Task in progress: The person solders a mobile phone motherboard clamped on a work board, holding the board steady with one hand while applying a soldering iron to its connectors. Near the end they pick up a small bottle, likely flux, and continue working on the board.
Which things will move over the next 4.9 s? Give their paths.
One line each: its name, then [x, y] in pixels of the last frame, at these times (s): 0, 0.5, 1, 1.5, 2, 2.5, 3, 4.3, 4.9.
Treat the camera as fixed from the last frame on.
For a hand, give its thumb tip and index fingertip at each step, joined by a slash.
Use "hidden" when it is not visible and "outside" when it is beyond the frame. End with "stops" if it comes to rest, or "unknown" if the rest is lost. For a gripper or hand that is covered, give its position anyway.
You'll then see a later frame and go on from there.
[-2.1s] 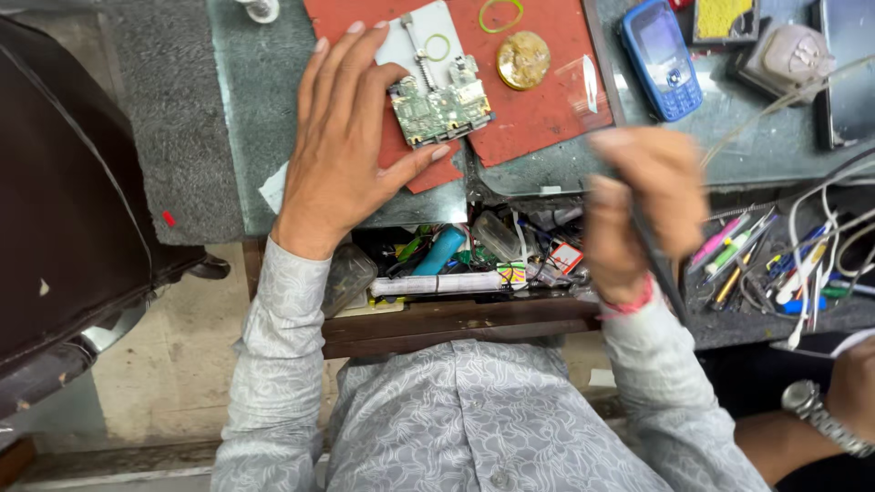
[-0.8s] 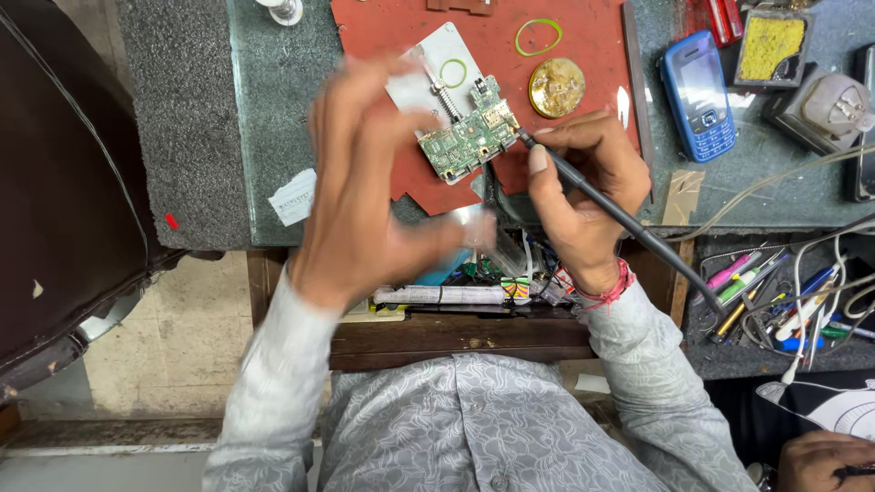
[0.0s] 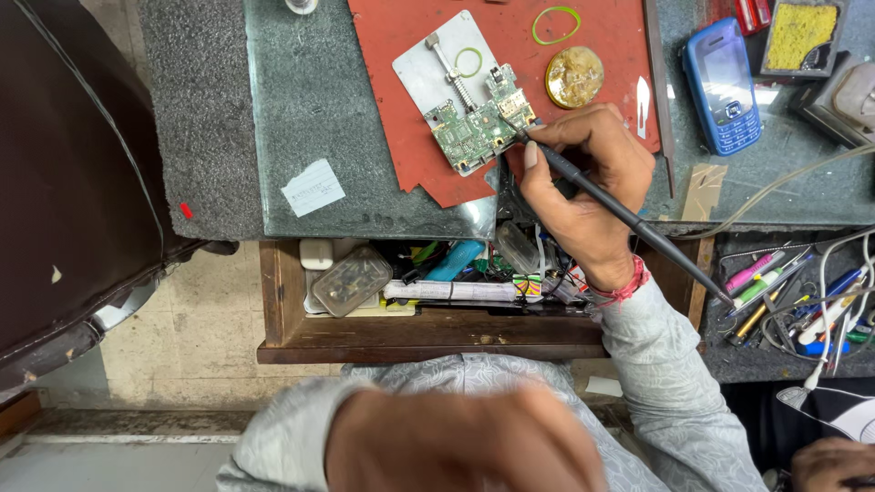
black soldering iron: [602, 198] [600, 203] [593, 199] [592, 195] [591, 198] [590, 197] [592, 198] [583, 202] [584, 201]
left hand: outside/[556, 481] [446, 47]/[445, 28] [444, 73]/[440, 64] [457, 82]/[444, 67] [447, 88]/[446, 66] [445, 89]/[439, 78] stops
right hand: [532, 147]/[547, 140] [528, 150]/[540, 140] [528, 151]/[538, 142] [528, 150]/[539, 143] [531, 150]/[540, 143] [533, 144]/[542, 130] [523, 144]/[533, 134] stops

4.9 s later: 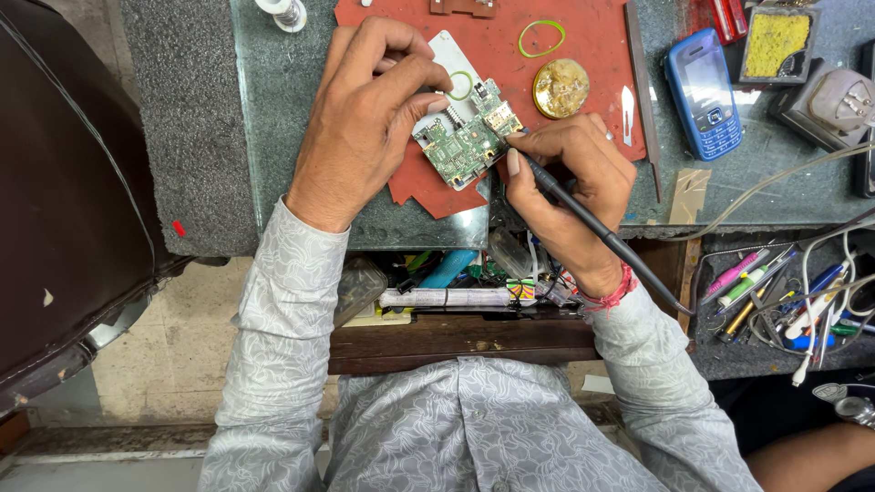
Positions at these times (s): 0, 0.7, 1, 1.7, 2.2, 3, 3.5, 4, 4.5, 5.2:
black soldering iron: [578, 209] [578, 209] [577, 207] [573, 207] [573, 207] [574, 208] [573, 209] [571, 209] [593, 211] [606, 218]
left hand: [445, 106]/[435, 91] [445, 106]/[435, 91] [443, 106]/[437, 87] [443, 107]/[437, 86] [446, 106]/[440, 88] [445, 106]/[436, 94] [445, 107]/[435, 93] [443, 108]/[434, 94] [429, 120]/[434, 101] [445, 134]/[426, 113]
right hand: [512, 157]/[522, 148] [512, 153]/[519, 138] [511, 153]/[518, 138] [507, 153]/[513, 138] [506, 153]/[515, 138] [507, 153]/[516, 141] [506, 157]/[512, 145] [503, 157]/[510, 145] [527, 151]/[531, 139] [541, 152]/[550, 146]

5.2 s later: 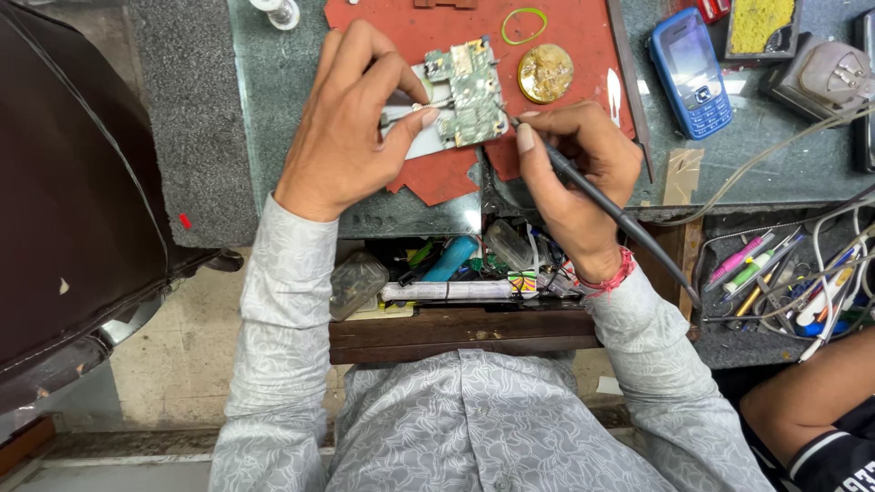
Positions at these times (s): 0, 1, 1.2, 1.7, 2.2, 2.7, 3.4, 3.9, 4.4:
black soldering iron: [591, 191] [565, 195] [561, 193] [557, 190] [549, 187] [559, 201] [605, 209] [608, 204] [615, 206]
left hand: [431, 117]/[410, 96] [462, 157]/[431, 54] [461, 155]/[430, 54] [459, 152]/[427, 48] [460, 156]/[432, 43] [464, 158]/[437, 49] [458, 155]/[434, 42] [428, 103]/[398, 65] [394, 88]/[393, 79]
right hand: [524, 130]/[533, 124] [510, 145]/[523, 133] [504, 145]/[520, 132] [498, 141]/[515, 130] [496, 148]/[507, 133] [496, 151]/[507, 138] [555, 148]/[566, 147] [541, 143]/[554, 144] [543, 157]/[560, 153]

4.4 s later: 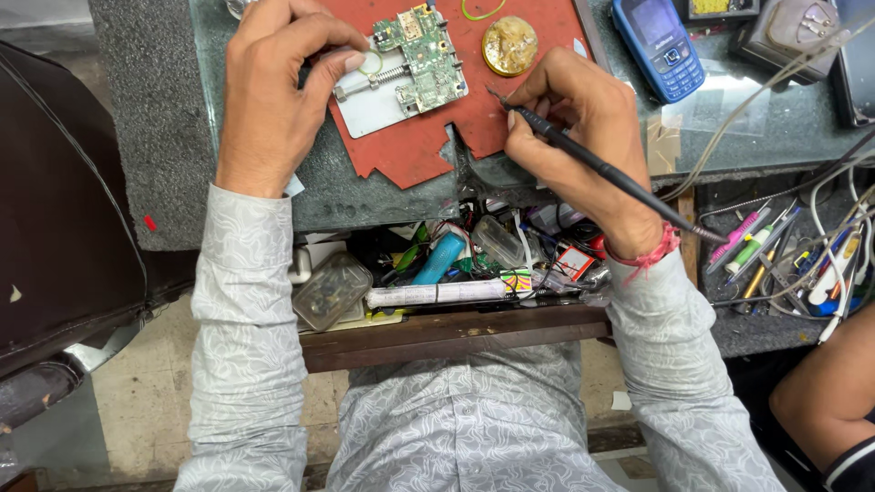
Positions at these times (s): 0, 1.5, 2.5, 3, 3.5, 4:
black soldering iron: [593, 161] [601, 118] [600, 114] [605, 108] [599, 119] [586, 128]
green phone motherboard in white clamp holder: [401, 72] [398, 68] [411, 114] [414, 121] [409, 113] [415, 107]
small green rubber band: [369, 63] hidden hidden [338, 31] stops
left hand: [353, 58]/[351, 47] [417, 138]/[377, 13] [413, 75]/[398, 39] [416, 69]/[422, 58] [434, 58]/[437, 54] [431, 55]/[430, 49]
right hand: [513, 116]/[530, 112] [529, 80]/[537, 77] [528, 77]/[537, 77] [541, 69]/[547, 58] [509, 97]/[522, 84] [505, 109]/[509, 93]

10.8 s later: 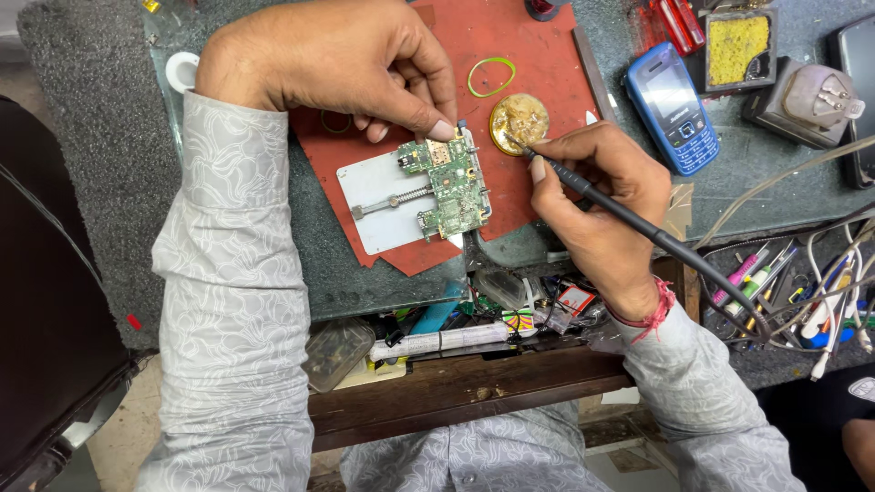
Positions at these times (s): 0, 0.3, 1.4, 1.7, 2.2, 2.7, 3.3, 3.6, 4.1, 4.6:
black soldering iron: [615, 208] [613, 217] [606, 231] [606, 232] [619, 228] [619, 260] [600, 248] stops
green phone motherboard in white clamp holder: [418, 194] [419, 193] [419, 192] [419, 193] [420, 192] [418, 183] [418, 179] stops
left hand: [445, 138]/[443, 133] [445, 136]/[443, 131] [447, 137]/[444, 132] [447, 136]/[444, 131] [445, 142]/[441, 133] [445, 125]/[440, 121] [444, 118]/[442, 111] stops
right hand: [538, 166]/[546, 155] [536, 170]/[542, 158] [532, 174]/[531, 159] [532, 178]/[531, 164] [541, 174]/[544, 167] [535, 223]/[548, 210] [527, 223]/[538, 211] stops

